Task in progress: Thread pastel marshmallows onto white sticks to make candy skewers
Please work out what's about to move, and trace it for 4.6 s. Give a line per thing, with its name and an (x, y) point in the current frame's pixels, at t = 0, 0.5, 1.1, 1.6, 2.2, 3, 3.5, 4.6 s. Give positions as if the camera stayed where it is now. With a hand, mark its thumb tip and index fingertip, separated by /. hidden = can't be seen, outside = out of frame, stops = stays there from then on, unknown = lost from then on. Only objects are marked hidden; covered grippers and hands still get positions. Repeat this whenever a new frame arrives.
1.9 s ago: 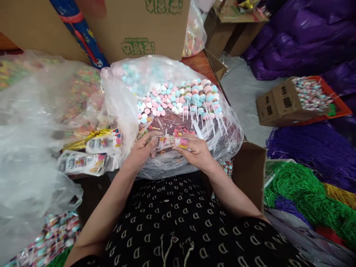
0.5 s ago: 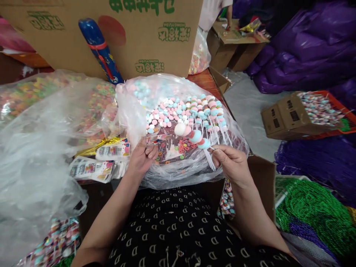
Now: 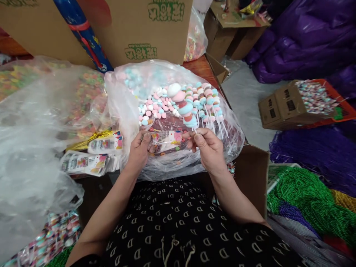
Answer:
clear printed candy wrapper: (162, 139) (162, 141) (166, 140) (163, 144) (156, 138) (163, 143) (169, 147) (155, 139)
pastel marshmallow skewer: (185, 108) (176, 112) (186, 109) (168, 119) (194, 130) (172, 117) (168, 119) (189, 141)
left hand: (152, 129)/(148, 138) (153, 135)/(152, 139) (156, 136)/(154, 140) (162, 140)/(155, 144) (143, 125)/(142, 144) (162, 140)/(159, 136) (173, 148)/(172, 146) (157, 141)/(153, 139)
right hand: (195, 133)/(192, 135) (187, 133)/(185, 138) (188, 134)/(186, 137) (179, 140)/(179, 143) (205, 147)/(203, 149) (180, 139)/(179, 140) (179, 141)/(176, 143) (208, 152)/(206, 155)

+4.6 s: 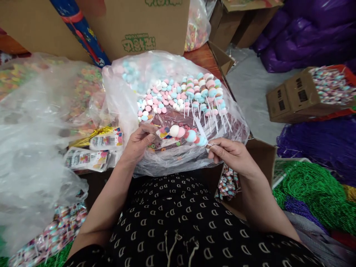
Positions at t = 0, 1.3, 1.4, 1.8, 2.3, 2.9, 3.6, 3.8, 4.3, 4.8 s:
clear printed candy wrapper: (155, 134) (162, 140) (163, 141) (164, 141) (166, 140) (165, 140) (134, 114) (130, 115) (139, 114) (133, 111)
pastel marshmallow skewer: (189, 136) (196, 142) (196, 143) (195, 144) (194, 143) (189, 145) (171, 136) (168, 136) (162, 133) (160, 132)
left hand: (156, 136)/(152, 134) (162, 140)/(161, 139) (164, 141)/(163, 140) (164, 140)/(163, 140) (166, 140)/(165, 141) (164, 138)/(165, 138) (152, 124)/(156, 104) (155, 117)/(161, 114) (144, 111)/(148, 108) (150, 112)/(155, 118)
right hand: (209, 147)/(207, 150) (218, 149)/(215, 151) (219, 150)/(215, 152) (217, 152)/(214, 155) (216, 152)/(212, 154) (210, 153)/(205, 154) (190, 149)/(183, 150) (185, 149)/(179, 150) (178, 145)/(176, 142) (175, 145)/(171, 149)

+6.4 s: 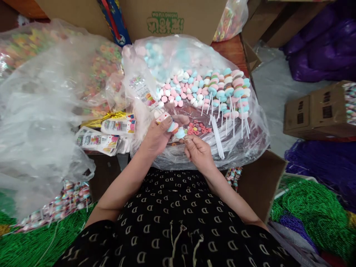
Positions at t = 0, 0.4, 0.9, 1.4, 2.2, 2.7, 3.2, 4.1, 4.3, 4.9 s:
clear printed candy wrapper: (150, 102) (149, 111) (155, 115) (154, 114) (156, 119) (161, 119) (164, 125) (160, 121) (160, 123) (164, 124)
pastel marshmallow skewer: (172, 126) (171, 127) (171, 128) (173, 127) (184, 117) (188, 116) (197, 112) (183, 134) (187, 135) (187, 136)
left hand: (173, 111)/(175, 107) (157, 102)/(163, 111) (159, 108)/(172, 115) (156, 109)/(166, 110) (144, 102)/(152, 104) (159, 108)/(165, 110) (159, 112)/(162, 110) (149, 105)/(154, 107) (150, 107)/(158, 106) (158, 111)/(163, 113)
right hand: (185, 139)/(180, 143) (179, 140)/(178, 134) (169, 134)/(167, 127) (173, 131)/(170, 133) (182, 127)/(180, 121) (174, 124)/(175, 121) (179, 123)/(185, 119) (185, 146)/(180, 134) (188, 148)/(183, 134) (178, 144)/(177, 132)

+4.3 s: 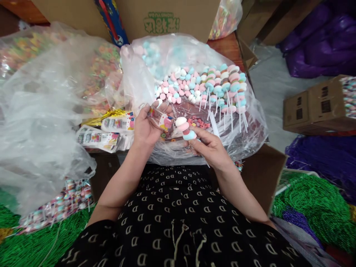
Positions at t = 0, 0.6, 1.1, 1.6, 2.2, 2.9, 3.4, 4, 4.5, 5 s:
clear printed candy wrapper: (159, 119) (163, 119) (156, 116) (164, 120) (166, 118) (168, 119) (167, 119) (174, 121) (186, 120) (184, 123)
pastel marshmallow skewer: (186, 130) (186, 131) (178, 130) (191, 123) (192, 119) (190, 113) (196, 113) stops
left hand: (148, 104)/(156, 102) (157, 107)/(161, 108) (166, 107)/(170, 110) (167, 108)/(166, 112) (154, 104)/(161, 110) (168, 108)/(166, 113) unknown
right hand: (186, 141)/(182, 128) (177, 138)/(175, 126) (173, 139)/(172, 124) (182, 134)/(181, 124) (193, 121)/(187, 116) (183, 118)/(182, 113) (177, 123)/(176, 112) (188, 122)/(181, 120) (213, 120)/(190, 121) (203, 123)/(186, 123)

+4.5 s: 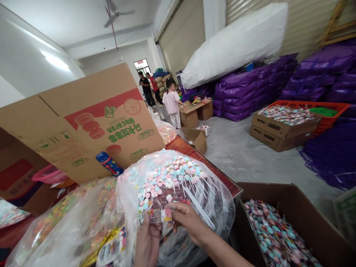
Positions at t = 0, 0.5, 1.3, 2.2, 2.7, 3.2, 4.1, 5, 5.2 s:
clear printed candy wrapper: (157, 216) (159, 217) (147, 220) (146, 229) (141, 217) (145, 219) (144, 221) stops
pastel marshmallow skewer: (169, 200) (169, 200) (169, 200) (169, 200) (179, 204) (175, 203) (173, 215) (172, 221) (170, 222)
left hand: (151, 210)/(152, 209) (155, 212)/(151, 205) (140, 214)/(144, 211) (139, 219)/(139, 221) (132, 210)/(134, 216) (135, 211)/(138, 218) (137, 211)/(140, 217) (143, 211)/(142, 215) (144, 211)/(143, 217)
right hand: (167, 210)/(163, 213) (165, 214)/(163, 216) (156, 216)/(156, 212) (156, 228)/(152, 231) (193, 218)/(195, 219) (190, 213)/(191, 215) (188, 216)/(190, 218) (187, 222)/(192, 229) (184, 225)/(191, 233)

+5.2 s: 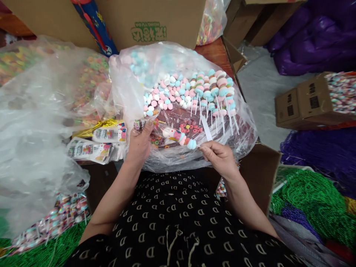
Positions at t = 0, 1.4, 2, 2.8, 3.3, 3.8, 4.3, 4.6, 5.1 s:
clear printed candy wrapper: (155, 128) (147, 114) (148, 121) (150, 123) (148, 122) (146, 123) (148, 118) (151, 129) (153, 131)
pastel marshmallow skewer: (181, 139) (166, 132) (164, 133) (163, 133) (156, 131) (148, 125) (151, 124) (149, 130) (153, 133)
left hand: (155, 117)/(150, 122) (169, 122)/(168, 125) (156, 115)/(159, 121) (169, 128)/(167, 122) (163, 118)/(161, 127) (167, 124)/(165, 133) (163, 121)/(165, 127) (138, 111)/(152, 111) (151, 112)/(154, 123)
right hand: (198, 147)/(199, 153) (183, 149)/(178, 148) (183, 147)/(178, 146) (176, 148)/(172, 152) (173, 149)/(168, 152) (176, 149)/(170, 148) (173, 148)/(169, 149) (176, 145)/(172, 152) (172, 144)/(170, 150)

